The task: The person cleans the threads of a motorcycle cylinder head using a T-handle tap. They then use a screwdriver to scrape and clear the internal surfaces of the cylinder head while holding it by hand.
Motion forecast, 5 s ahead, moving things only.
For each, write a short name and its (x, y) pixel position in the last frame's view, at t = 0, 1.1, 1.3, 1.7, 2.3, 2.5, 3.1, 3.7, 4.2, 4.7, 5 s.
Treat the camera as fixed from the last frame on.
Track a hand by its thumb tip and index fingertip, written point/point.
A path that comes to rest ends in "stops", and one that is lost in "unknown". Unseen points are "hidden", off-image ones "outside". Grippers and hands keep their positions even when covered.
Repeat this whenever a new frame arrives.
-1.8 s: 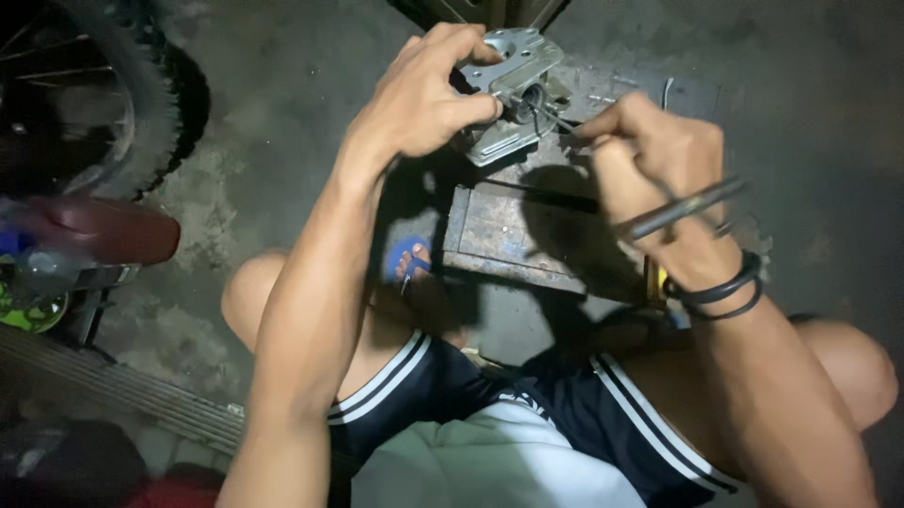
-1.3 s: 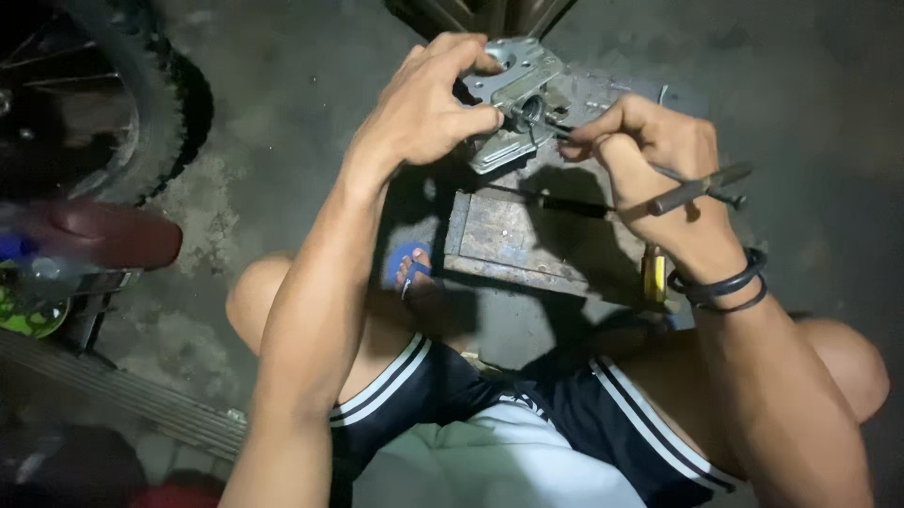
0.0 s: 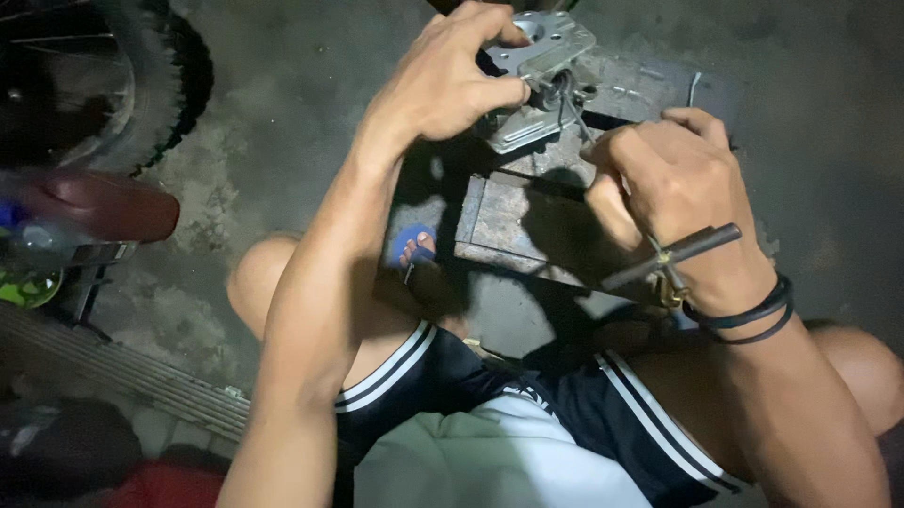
metal motorcycle cylinder head: (541, 80) (525, 83) (526, 86) (522, 81) (525, 80) (516, 68) (499, 61) (515, 57) stops
dark T-handle tap: (670, 257) hidden hidden (657, 222) (654, 212) (645, 217) hidden hidden hidden hidden hidden
long yellow-handled screwdriver: (692, 93) (692, 93) (692, 93) (692, 93) (692, 93) (685, 185) (791, 153) (704, 124) (683, 101) (675, 97) (666, 112)
long thin steel bolt: (589, 137) hidden hidden (704, 139) (650, 143) stops
left hand: (517, 98)/(522, 48) (501, 94)/(511, 44) (501, 97)/(509, 45) (518, 95)/(437, 2) (528, 104)/(487, 16) (516, 70)/outside (489, 46)/outside (512, 70)/outside (523, 86)/(489, 5) stops

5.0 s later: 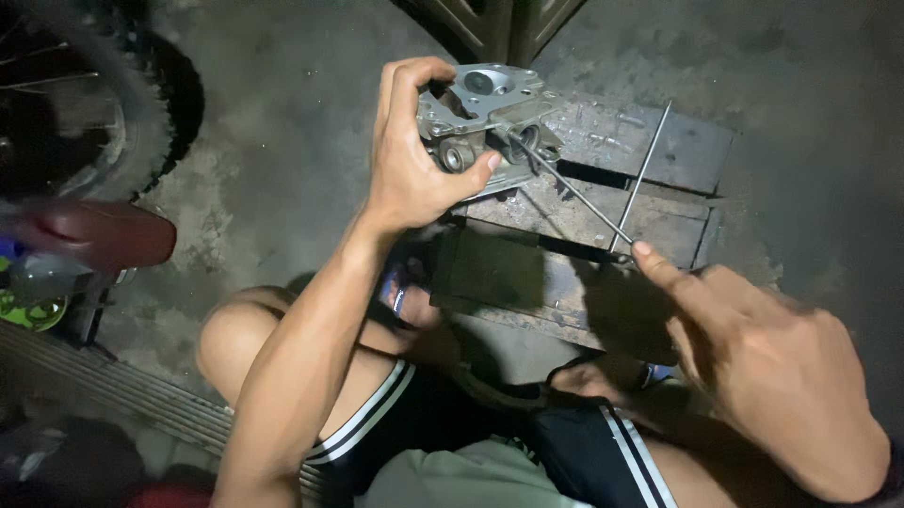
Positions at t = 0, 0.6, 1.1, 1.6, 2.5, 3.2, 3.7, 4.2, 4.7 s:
long yellow-handled screwdriver: (613, 227) (622, 222) (614, 222) (614, 224) (627, 217) (620, 224) (666, 212) (699, 255) (659, 237)
left hand: (493, 150)/(451, 76) (493, 149)/(451, 82) (498, 152)/(457, 85) (495, 154)/(453, 87) (500, 156)/(457, 94) (499, 159)/(454, 99) (499, 160)/(455, 98) (485, 161)/(441, 101) (483, 163)/(439, 99)
right hand: (676, 318)/(644, 249) (688, 297)/(641, 236) (683, 327)/(638, 241) (689, 336)/(639, 240) (635, 362)/(633, 227) (635, 325)/(619, 248) (660, 295)/(620, 224) (726, 347)/(722, 275) (698, 315)/(694, 288)

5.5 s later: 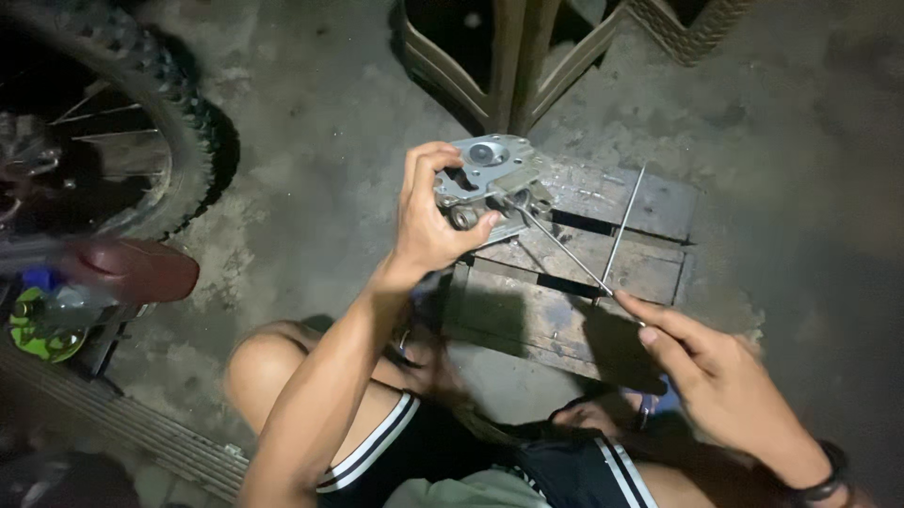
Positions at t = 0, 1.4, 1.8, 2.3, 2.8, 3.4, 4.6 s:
metal motorcycle cylinder head: (490, 188) (492, 197) (486, 202) (491, 199) (486, 203) (455, 184) (472, 188)
long yellow-handled screwdriver: (596, 279) (573, 297) (586, 285) (591, 288) (627, 328) (667, 250) (671, 278)
left hand: (496, 213)/(459, 166) (494, 233)/(457, 187) (488, 232)/(450, 187) (495, 239)/(457, 189) (492, 250)/(449, 196) (430, 178)/(416, 151) (424, 188)/(427, 189)
right hand: (654, 339)/(623, 295) (598, 393)/(592, 313) (580, 417)/(603, 305) (597, 398)/(610, 301) (662, 373)/(641, 328) (710, 323)/(737, 286) (726, 333)/(738, 303)

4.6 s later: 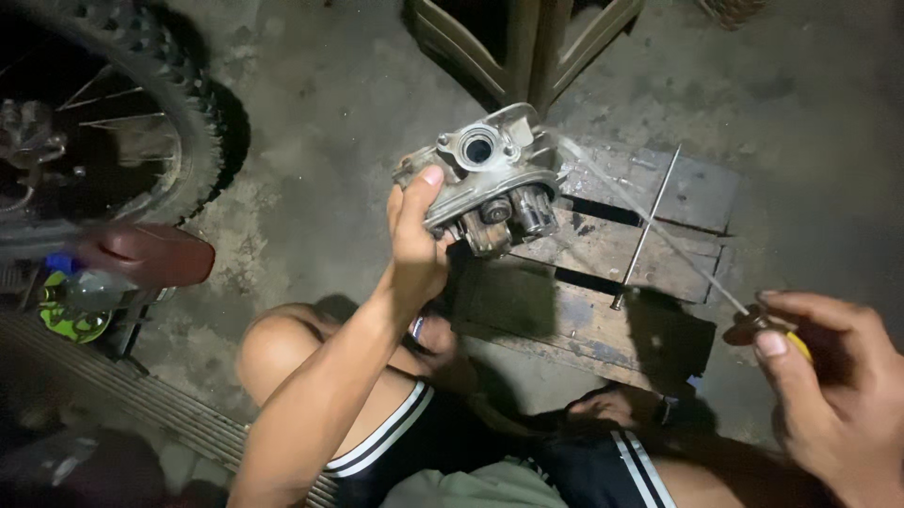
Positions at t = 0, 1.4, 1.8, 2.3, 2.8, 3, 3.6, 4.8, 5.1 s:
metal motorcycle cylinder head: (486, 176) (509, 212) (499, 203) (505, 201) (504, 199) (507, 199) (504, 201) (499, 248) (526, 273)
long yellow-handled screwdriver: (706, 277) (683, 273) (676, 248) (663, 301) (678, 311) (678, 310) (670, 322) hidden (859, 238)
left hand: (433, 177)/(438, 177) (489, 195)/(468, 178) (477, 187)/(464, 175) (477, 181)/(472, 173) (476, 181)/(468, 174) (480, 180)/(471, 172) (479, 183)/(468, 174) (426, 234)/(470, 179) (459, 249)/(502, 200)
right hand: (768, 341)/(784, 307) (691, 325)/(743, 291) (798, 335)/(806, 273) (767, 434)/(774, 418) (798, 482)/(799, 410) (789, 500)/(781, 407) (738, 486)/(753, 434) unknown

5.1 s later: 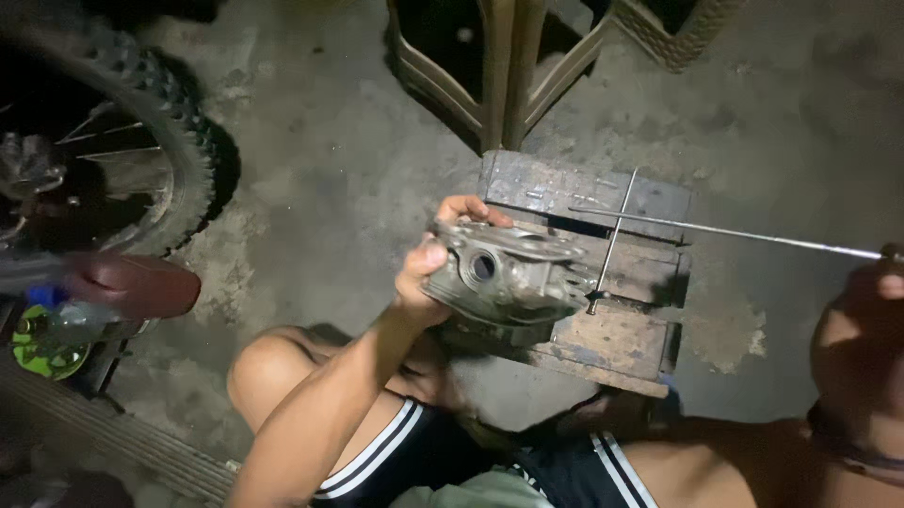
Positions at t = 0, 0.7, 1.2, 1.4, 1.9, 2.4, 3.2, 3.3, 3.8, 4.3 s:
metal motorcycle cylinder head: (506, 277) (487, 232) (499, 234) (490, 227) (473, 219) stops
long yellow-handled screwdriver: (791, 243) (815, 293) (701, 349) (697, 320) (680, 233) (673, 220) (619, 236) (604, 235) (628, 245) (630, 284)
left hand: (446, 256)/(482, 214) (464, 257)/(452, 203) (476, 250)/(469, 202) (460, 238)/(456, 191) (440, 219)/(442, 184) (439, 218)/(443, 183) (441, 217)/(445, 185) (437, 217)/(443, 184) (441, 217)/(443, 186) (444, 221)/(442, 189)
right hand: (903, 298)/(891, 255) (880, 323)/(903, 312) (833, 421)/(833, 404) (813, 370)/(818, 345) (833, 244)/(811, 205) (826, 216)/(802, 187) (694, 230)/(751, 207) (677, 226)/(708, 229) (831, 289)/(773, 274) (629, 290)/(659, 269)

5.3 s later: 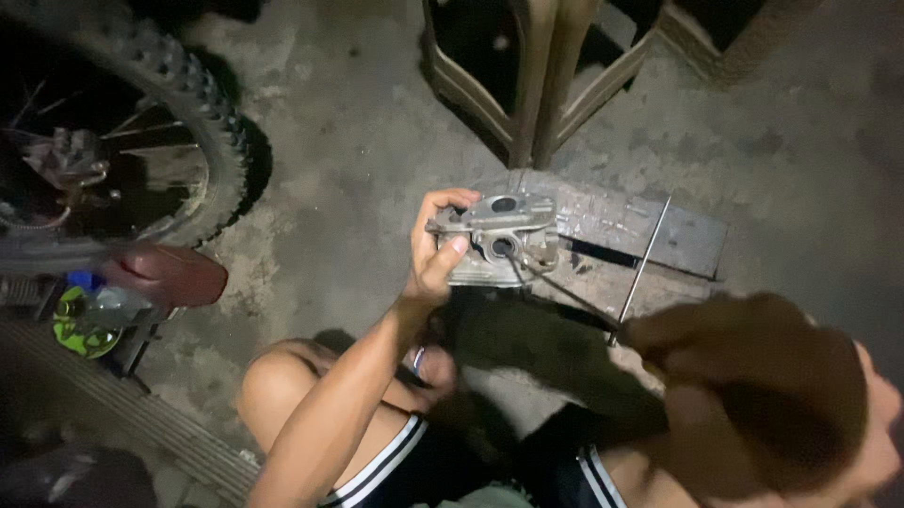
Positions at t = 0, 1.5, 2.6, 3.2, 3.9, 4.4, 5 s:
metal motorcycle cylinder head: (499, 240) (513, 249) (517, 252) (522, 257) (513, 248) (501, 241) (503, 191)
long yellow-handled screwdriver: (610, 320) (625, 367) (611, 361) (609, 390) (689, 359) (845, 326) (770, 356)
left hand: (460, 244)/(467, 207) (482, 257)/(482, 211) (489, 267)/(488, 219) (497, 272)/(492, 226) (493, 258)/(488, 212) (470, 236)/(475, 198) (466, 160)/(465, 172)
right hand: (654, 365)/(681, 364) (694, 451)/(684, 457) (666, 422)/(646, 441) outside/(674, 489) (783, 411)/(788, 402) outside outside

